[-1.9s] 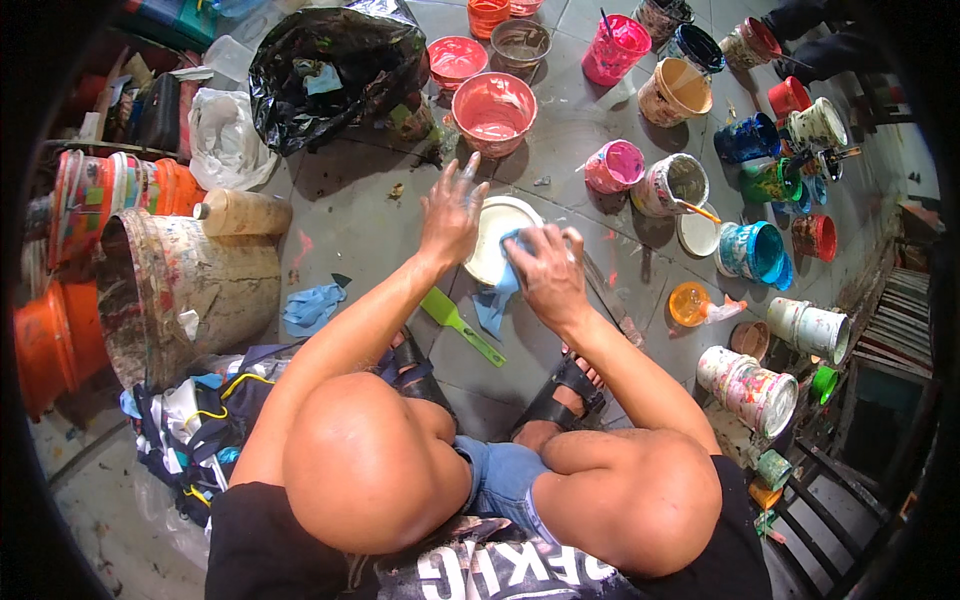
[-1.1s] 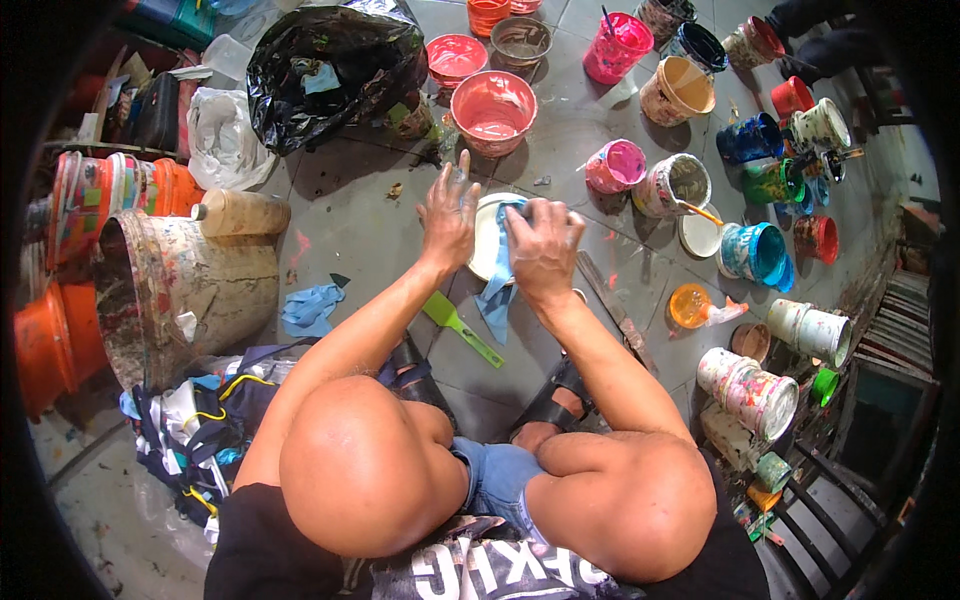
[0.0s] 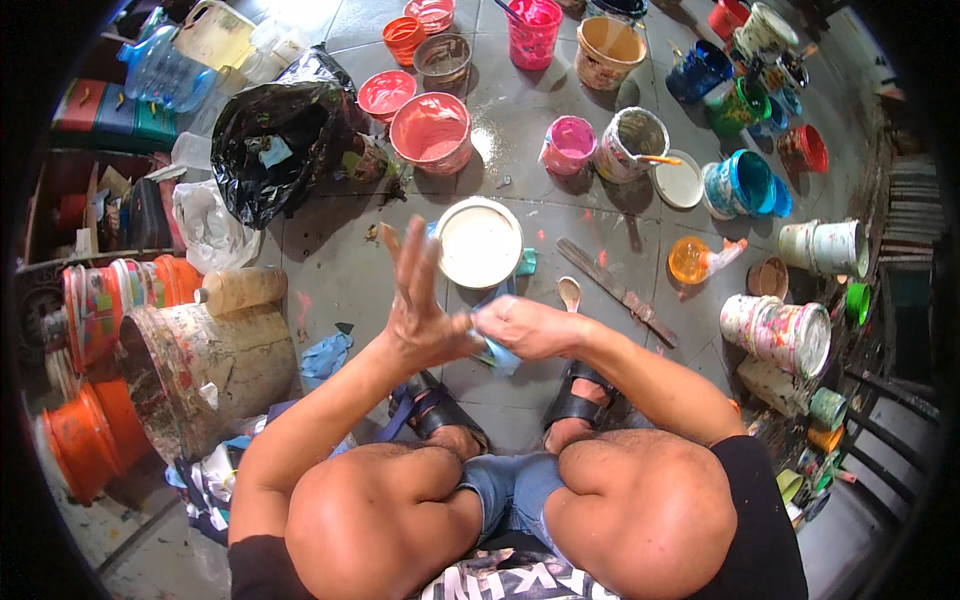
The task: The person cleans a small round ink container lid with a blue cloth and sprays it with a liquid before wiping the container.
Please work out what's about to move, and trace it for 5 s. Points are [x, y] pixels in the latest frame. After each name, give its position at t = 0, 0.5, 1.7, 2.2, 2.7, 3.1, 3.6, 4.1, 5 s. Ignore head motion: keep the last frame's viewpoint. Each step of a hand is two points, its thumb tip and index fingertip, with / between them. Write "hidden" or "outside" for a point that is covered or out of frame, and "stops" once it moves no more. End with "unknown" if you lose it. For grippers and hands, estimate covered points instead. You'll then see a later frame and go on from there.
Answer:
small blue cloth: [497, 339] [498, 287] [576, 279] [467, 212] [427, 270] [426, 267] [491, 237] [484, 322] [497, 224]
left hand: [499, 314]/[472, 297] [505, 384]/[492, 274] [361, 178]/[451, 204] [370, 190]/[474, 176] [315, 201]/[428, 158] [294, 205]/[411, 156] [483, 204]/[458, 161] [485, 202]/[470, 169] [482, 211]/[450, 174]
right hand: [477, 329]/[476, 333] [503, 310]/[496, 268] [555, 277]/[564, 272] [463, 208]/[482, 204] [431, 285]/[440, 277] [431, 286]/[439, 271] [505, 251]/[502, 235] [487, 330]/[491, 321] [498, 209]/[499, 210]

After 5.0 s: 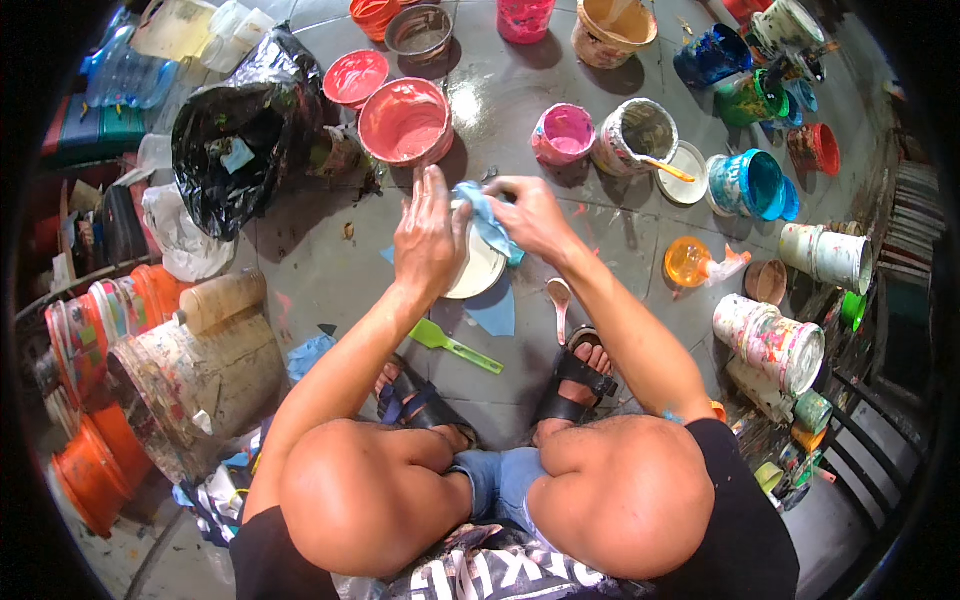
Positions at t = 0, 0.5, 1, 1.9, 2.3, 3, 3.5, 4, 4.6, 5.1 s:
white lidded ink container: [474, 261] [474, 259] [477, 255] [421, 264] [433, 282] [453, 291] [447, 226] [444, 229] [422, 229] [434, 245]
small blue cloth: [485, 217] [506, 271] [567, 284] [451, 269] [426, 234] [480, 224] [474, 257] [454, 279] [615, 354] [642, 377]
left hand: [467, 209]/[431, 168] [454, 206]/[426, 163] [479, 294]/[489, 207] [436, 299]/[385, 229] [453, 311]/[418, 237] [453, 321]/[434, 258] [453, 248]/[426, 187] [452, 268]/[409, 211] [397, 227]/[386, 219] [407, 246]/[391, 234]
right hand: [485, 203]/[487, 202] [516, 267]/[517, 262] [572, 275]/[574, 264] [455, 257]/[449, 236] [434, 230]/[441, 226] [469, 243]/[476, 238] [468, 262]/[482, 240] [455, 292]/[454, 275] [627, 352]/[630, 340] [652, 335]/[649, 317]

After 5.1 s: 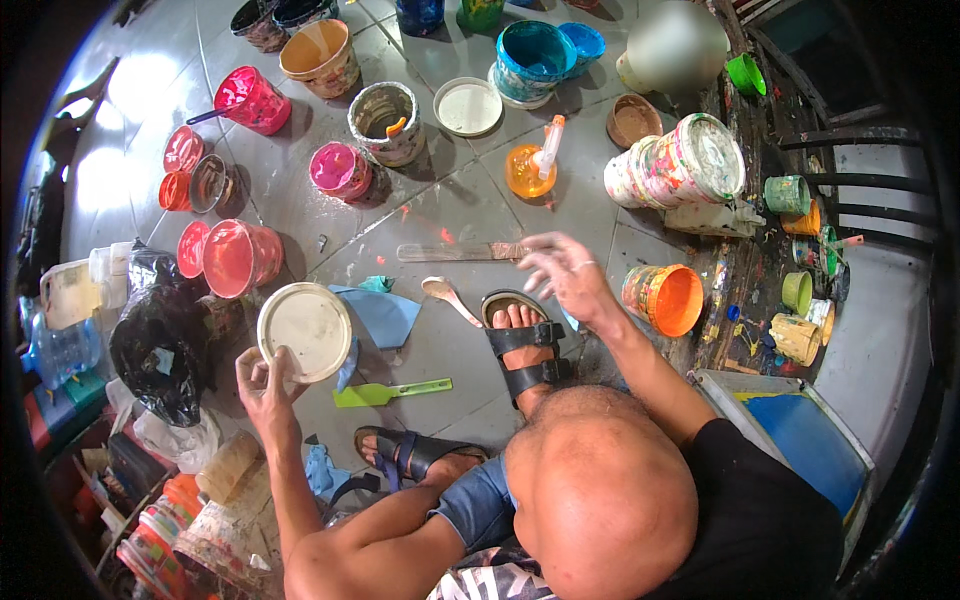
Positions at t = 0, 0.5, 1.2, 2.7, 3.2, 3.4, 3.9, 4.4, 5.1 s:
white lidded ink container: [306, 333] [432, 321] [787, 290] [766, 311] stops
paint-stained lidded ink container: [694, 162] [694, 162] [694, 162] [675, 154] [645, 226] [459, 335] [310, 398] [275, 398] [273, 383]
left hand: [278, 351]/[268, 350] [386, 331]/[375, 315] [339, 293]/[346, 272] [300, 369]/[306, 351] [278, 400]/[279, 379] [285, 394]/[274, 368] [284, 399]/[282, 396] [260, 423]/[273, 420] [254, 407]/[266, 406]
right hand: [534, 260]/[523, 246] [477, 319]/[480, 313] [785, 324]/[764, 313] [714, 176]/[710, 174] [697, 235]/[717, 182] [530, 308]/[506, 229] [287, 381]/[266, 341] [447, 271]/[453, 264] [474, 282]/[473, 258]

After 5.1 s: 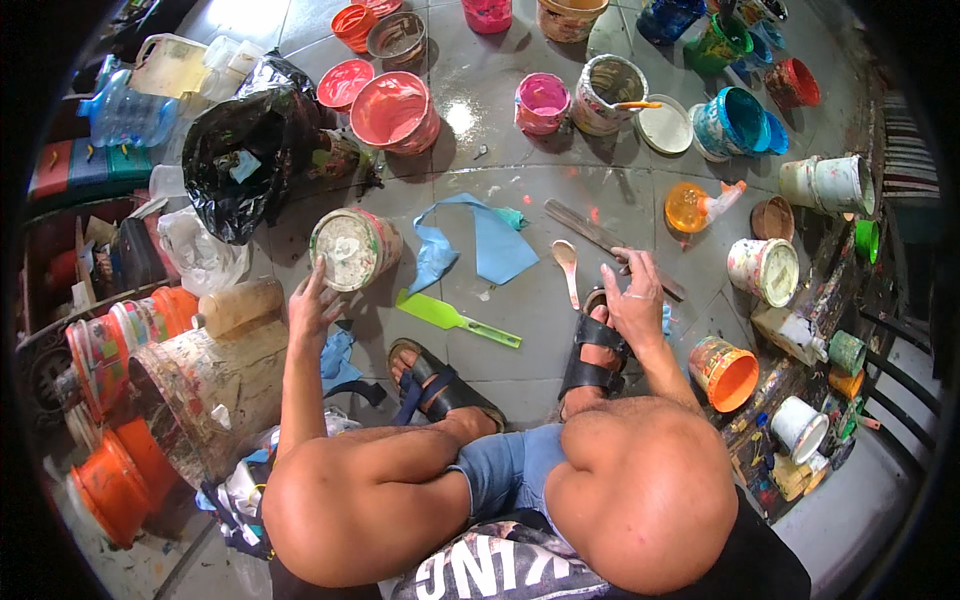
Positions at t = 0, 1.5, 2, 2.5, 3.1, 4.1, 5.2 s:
paint-stained lidded ink container: [354, 249] [358, 246] [386, 244] [380, 246] [380, 246] [383, 245] [388, 203]
orange spray bottle: [694, 207] [700, 218] [505, 318] [480, 314] [448, 293] [475, 274] [513, 290]
left hand: [319, 261]/[324, 268] [350, 244]/[313, 256] [377, 240]/[377, 261] [294, 283]/[319, 288] [307, 271]/[310, 271] [402, 264]/[373, 247] [398, 254]/[387, 224]
right hand: [604, 271]/[615, 251] [723, 200]/[736, 188] [458, 307]/[454, 280] [434, 304]/[444, 289] [389, 285]/[417, 264] [426, 247]/[453, 244] [470, 262]/[486, 257]

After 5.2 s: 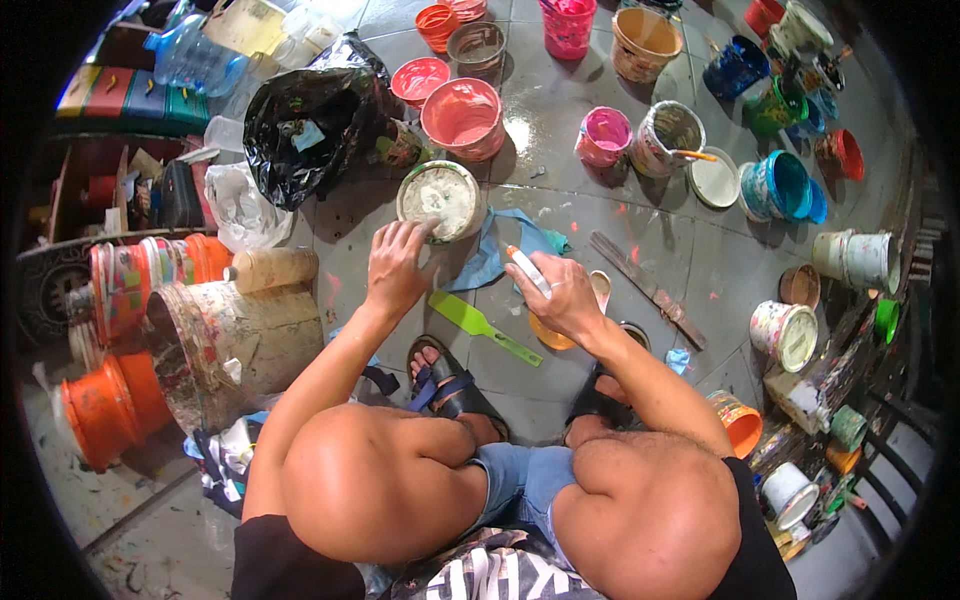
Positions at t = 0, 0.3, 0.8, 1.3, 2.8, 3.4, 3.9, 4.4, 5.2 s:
paint-stained lidded ink container: [441, 202] [438, 198] [428, 211] [427, 221] [424, 218] [424, 218] [424, 218] [440, 221] [437, 228]
long blue cloth scrap: [513, 240] [513, 240] [513, 240] [513, 240] [513, 240] [509, 259] [523, 263] [450, 172] [465, 203]
orange spray bottle: [545, 309] [531, 319] [543, 330] [538, 328] [730, 289] stops
left hand: [441, 253]/[436, 223] [444, 241]/[437, 222] [412, 256]/[411, 239] [438, 232]/[421, 213] [427, 314]/[418, 301] [495, 279]/[494, 271] [513, 296]/[485, 266] [422, 171]/[400, 144] [421, 172]/[410, 144]
right hand: [509, 274]/[525, 272] [495, 288]/[515, 288] [510, 304]/[526, 302] [505, 306]/[521, 304] [691, 307]/[726, 309] [548, 268]/[541, 252] [533, 261]/[528, 261] [455, 173]/[442, 160] [471, 234]/[464, 220]

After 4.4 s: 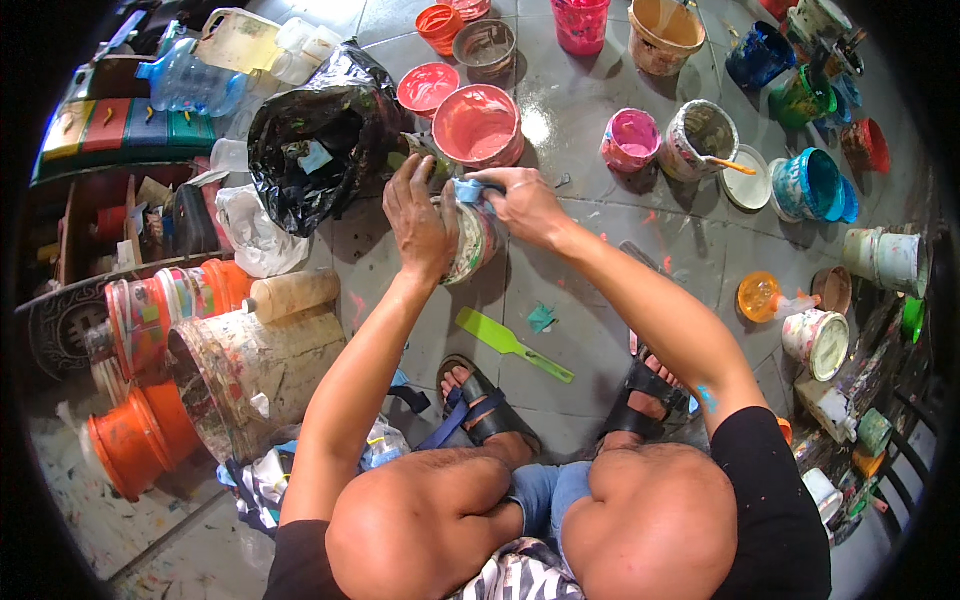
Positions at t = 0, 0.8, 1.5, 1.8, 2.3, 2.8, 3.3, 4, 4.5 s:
paint-stained lidded ink container: [466, 238] [464, 247] [464, 244] [462, 258] [471, 269] [466, 282] [472, 273] [457, 308] [455, 305]
long blue cloth scrap: [474, 190] [492, 227] [491, 273] [488, 302] [492, 230] [485, 237] [504, 267] [450, 259] [479, 285]
left hand: [444, 187]/[417, 160] [442, 188]/[428, 159] [435, 184]/[415, 168] [424, 212]/[406, 202] [471, 209]/[454, 171] [455, 210]/[451, 181] [451, 206]/[443, 185] [419, 239]/[408, 218] [420, 239]/[416, 226]
right hand: [480, 190]/[465, 175] [500, 253]/[492, 237] [482, 306]/[470, 291] [503, 299]/[499, 288] [508, 237]/[500, 228] [496, 260]/[488, 251] [500, 287]/[502, 276] [465, 277]/[454, 266] [486, 318]/[479, 305]

